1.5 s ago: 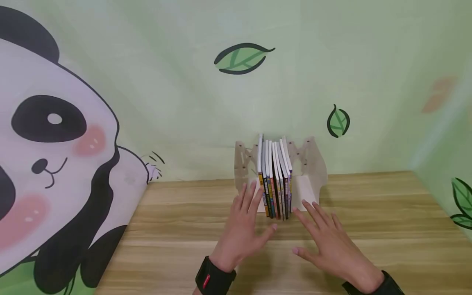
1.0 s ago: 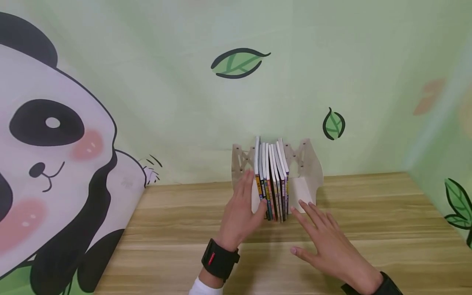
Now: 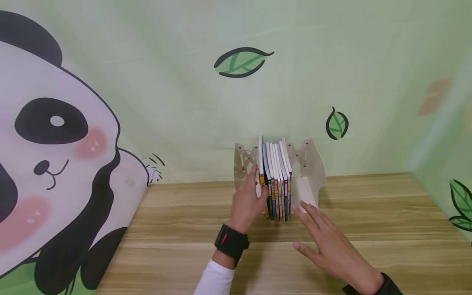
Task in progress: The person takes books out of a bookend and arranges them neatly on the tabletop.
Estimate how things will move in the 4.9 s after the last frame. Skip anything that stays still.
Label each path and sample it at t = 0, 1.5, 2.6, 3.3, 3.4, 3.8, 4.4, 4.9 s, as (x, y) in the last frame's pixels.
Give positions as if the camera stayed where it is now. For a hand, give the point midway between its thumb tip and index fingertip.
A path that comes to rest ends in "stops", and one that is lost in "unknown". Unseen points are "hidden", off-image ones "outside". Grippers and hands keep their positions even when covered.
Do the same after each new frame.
blue geography book with Big Ben cover: (262, 176) (257, 172) (255, 160) (250, 148) (249, 147) (247, 144) (247, 143) (256, 154)
left hand: (257, 173) (253, 172) (249, 165) (241, 162) (240, 160) (236, 161) (231, 165) (233, 174)
right hand: (286, 219) (291, 207) (291, 189) (289, 175) (289, 174) (285, 166) (284, 156) (288, 152)

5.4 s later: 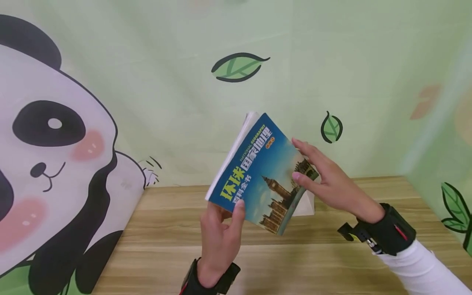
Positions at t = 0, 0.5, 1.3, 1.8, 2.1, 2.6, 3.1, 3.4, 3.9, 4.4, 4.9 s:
blue geography book with Big Ben cover: (263, 174) (268, 186) (273, 201) (275, 203) (278, 205) (282, 212) (284, 224) (284, 237) (283, 251) (284, 260) (284, 264)
left hand: (235, 188) (240, 195) (240, 200) (254, 217) (255, 218) (250, 216) (248, 219) (247, 225) (250, 237) (253, 246) (254, 255)
right hand: (286, 157) (290, 162) (298, 178) (304, 184) (306, 188) (308, 202) (306, 217) (304, 221) (302, 235) (301, 244) (298, 250)

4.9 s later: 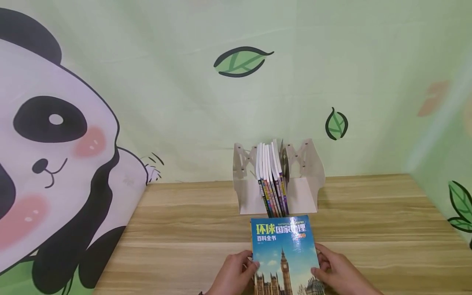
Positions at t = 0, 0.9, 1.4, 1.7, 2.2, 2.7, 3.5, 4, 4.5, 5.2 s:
left hand: (256, 252) (255, 253) (257, 255) (254, 252) (251, 224) (252, 202) (253, 183) (257, 177) stops
right hand: (301, 249) (299, 252) (300, 253) (301, 248) (295, 235) (295, 227) (295, 214) (295, 213) (293, 209) (292, 192)

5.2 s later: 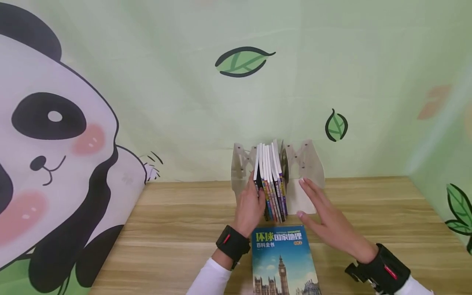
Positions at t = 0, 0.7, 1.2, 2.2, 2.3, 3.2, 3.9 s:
dark Sherlock Holmes book: (257, 179) (256, 176) (255, 171) (250, 157) (250, 155) (238, 143) (245, 137)
left hand: (255, 176) (254, 173) (252, 169) (246, 160) (244, 158) (226, 151) (226, 153)
right hand: (292, 193) (290, 180) (291, 172) unknown

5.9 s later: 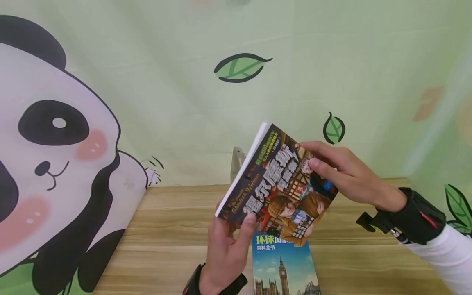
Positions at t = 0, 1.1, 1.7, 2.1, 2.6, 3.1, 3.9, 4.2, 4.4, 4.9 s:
dark Sherlock Holmes book: (279, 187) (282, 195) (283, 195) (284, 199) (285, 212) (287, 225) (286, 234) (285, 237) (285, 240) (284, 246)
left hand: (245, 198) (248, 202) (265, 216) (255, 212) (249, 210) (252, 218) (254, 225) (254, 229) (253, 231) (252, 236)
right hand: (294, 155) (303, 168) (311, 174) (310, 185) (309, 200) (307, 209) (304, 218) (302, 219) (301, 219) (298, 224)

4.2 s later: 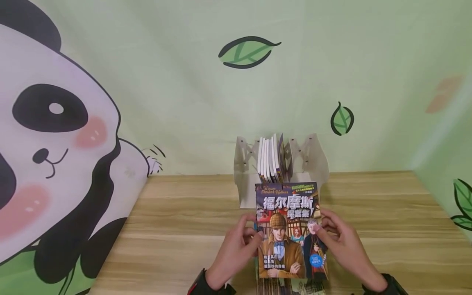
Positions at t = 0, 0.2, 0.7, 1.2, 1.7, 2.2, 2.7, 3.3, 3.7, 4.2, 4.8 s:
dark Sherlock Holmes book: (290, 230) (289, 234) (288, 239) (289, 249) (287, 257) stops
left hand: (257, 221) (256, 223) (255, 228) (256, 237) (256, 244) (256, 247) (255, 244) (247, 199) (249, 179) (255, 174) (259, 174)
right hand: (306, 212) (305, 212) (302, 217) (300, 224) (299, 232) (298, 235) (299, 233) (298, 219) (299, 215) stops

